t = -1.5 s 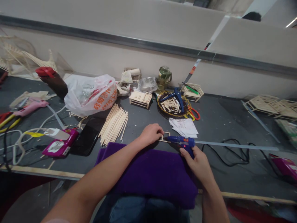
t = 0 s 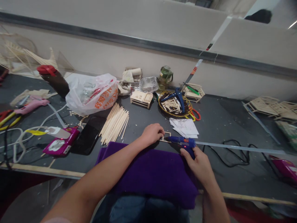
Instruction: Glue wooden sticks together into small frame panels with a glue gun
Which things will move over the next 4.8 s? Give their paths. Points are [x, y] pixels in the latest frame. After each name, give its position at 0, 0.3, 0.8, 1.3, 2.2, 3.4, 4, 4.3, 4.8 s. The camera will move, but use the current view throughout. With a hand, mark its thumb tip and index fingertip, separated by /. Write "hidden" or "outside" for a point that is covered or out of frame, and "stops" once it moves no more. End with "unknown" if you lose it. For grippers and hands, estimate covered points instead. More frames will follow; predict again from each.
blue hot glue gun: [185, 142] [185, 142] [185, 142] [185, 142] [189, 143] [199, 135] stops
right hand: [182, 149]/[183, 149] [182, 149]/[183, 149] [182, 149]/[183, 148] [182, 149]/[183, 148] [186, 149]/[185, 149] [172, 131]/[169, 133] [166, 135]/[164, 135] [168, 133]/[164, 133] [168, 133]/[165, 134]

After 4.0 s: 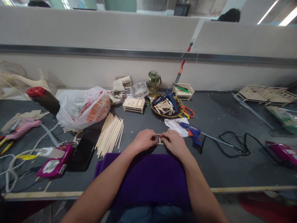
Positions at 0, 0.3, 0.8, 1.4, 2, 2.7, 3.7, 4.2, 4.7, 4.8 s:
small rectangular wooden stick frame: [159, 139] [160, 139] [160, 139] [155, 140] [151, 139] [154, 140] [156, 140] [153, 140] stops
left hand: [157, 143]/[157, 144] [158, 143]/[159, 143] [155, 141]/[160, 143] [148, 128]/[150, 128] [145, 129]/[147, 129] [149, 133]/[151, 134] [150, 136]/[153, 137] [148, 131]/[151, 132] stops
right hand: [162, 138]/[160, 138] [163, 136]/[160, 137] [164, 136]/[161, 137] [172, 129]/[169, 128] [154, 138]/[155, 140] [172, 128]/[170, 123] [166, 130]/[164, 128] [162, 134]/[159, 135] [158, 137]/[156, 138] [159, 137]/[156, 138]

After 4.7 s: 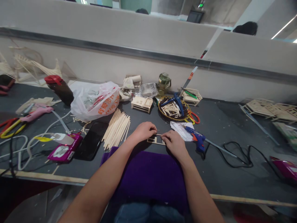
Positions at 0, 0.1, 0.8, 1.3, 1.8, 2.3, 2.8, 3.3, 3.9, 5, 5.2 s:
left hand: [155, 132]/[157, 133] [155, 132]/[157, 133] [155, 132]/[157, 133] [151, 123]/[155, 124] [142, 111]/[143, 109] [140, 113]/[138, 106] [141, 114]/[140, 107] [142, 115]/[143, 110] [142, 115]/[144, 110] [139, 112]/[140, 110] [139, 113]/[141, 110]
right hand: [163, 137]/[161, 138] [165, 137]/[161, 138] [168, 138]/[162, 139] [183, 130]/[179, 125] [183, 129]/[180, 132] [185, 128]/[183, 125] [180, 129]/[177, 127] [178, 130]/[174, 128] [168, 141]/[161, 143] [170, 138]/[163, 137] [170, 137]/[163, 137]

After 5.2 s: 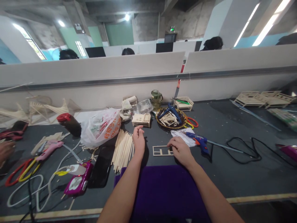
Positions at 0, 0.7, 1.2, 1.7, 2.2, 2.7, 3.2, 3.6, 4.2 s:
right hand: [174, 146]/[168, 148] [175, 146]/[169, 147] [175, 145]/[170, 147] [176, 144]/[171, 147] [177, 144]/[171, 146] [180, 142]/[174, 143] [182, 142]/[176, 143] [182, 142]/[176, 143] [179, 144]/[172, 145]

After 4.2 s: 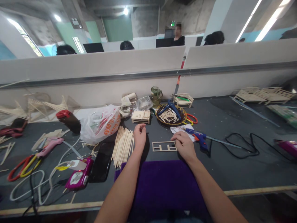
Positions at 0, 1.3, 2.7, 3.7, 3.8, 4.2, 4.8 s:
left hand: [144, 128]/[145, 126] [145, 128]/[146, 126] [151, 132]/[152, 133] [154, 141]/[158, 142] stops
right hand: [178, 140]/[172, 141] [177, 142]/[172, 146] [176, 142]/[171, 145] [170, 147]/[161, 146] [168, 146]/[161, 145] [169, 146]/[163, 148] [163, 146]/[161, 145]

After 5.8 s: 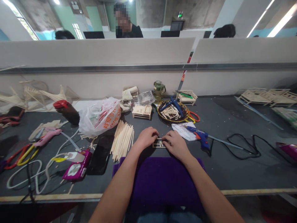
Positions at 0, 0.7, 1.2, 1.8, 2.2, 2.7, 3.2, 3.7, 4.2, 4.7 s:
blue hot glue gun: [201, 134] [201, 134] [201, 134] [201, 134] [201, 134] [200, 133] [197, 126] [178, 127] stops
short wooden stick: hidden hidden hidden [161, 138] [163, 131] [154, 124] [151, 122] [154, 123] stops
left hand: [156, 136]/[159, 137] [157, 137]/[159, 137] [157, 138]/[160, 138] [159, 137]/[161, 138] [164, 134]/[166, 131] [155, 123]/[153, 123] [150, 122]/[150, 122] [153, 122]/[153, 124] stops
right hand: [164, 141]/[162, 140] [163, 143]/[161, 140] [164, 143]/[161, 141] [167, 140]/[165, 142] [180, 130]/[178, 128] [199, 135]/[202, 143] [193, 130]/[196, 128] [174, 134]/[173, 132] [174, 134]/[174, 129] [174, 135]/[174, 129]

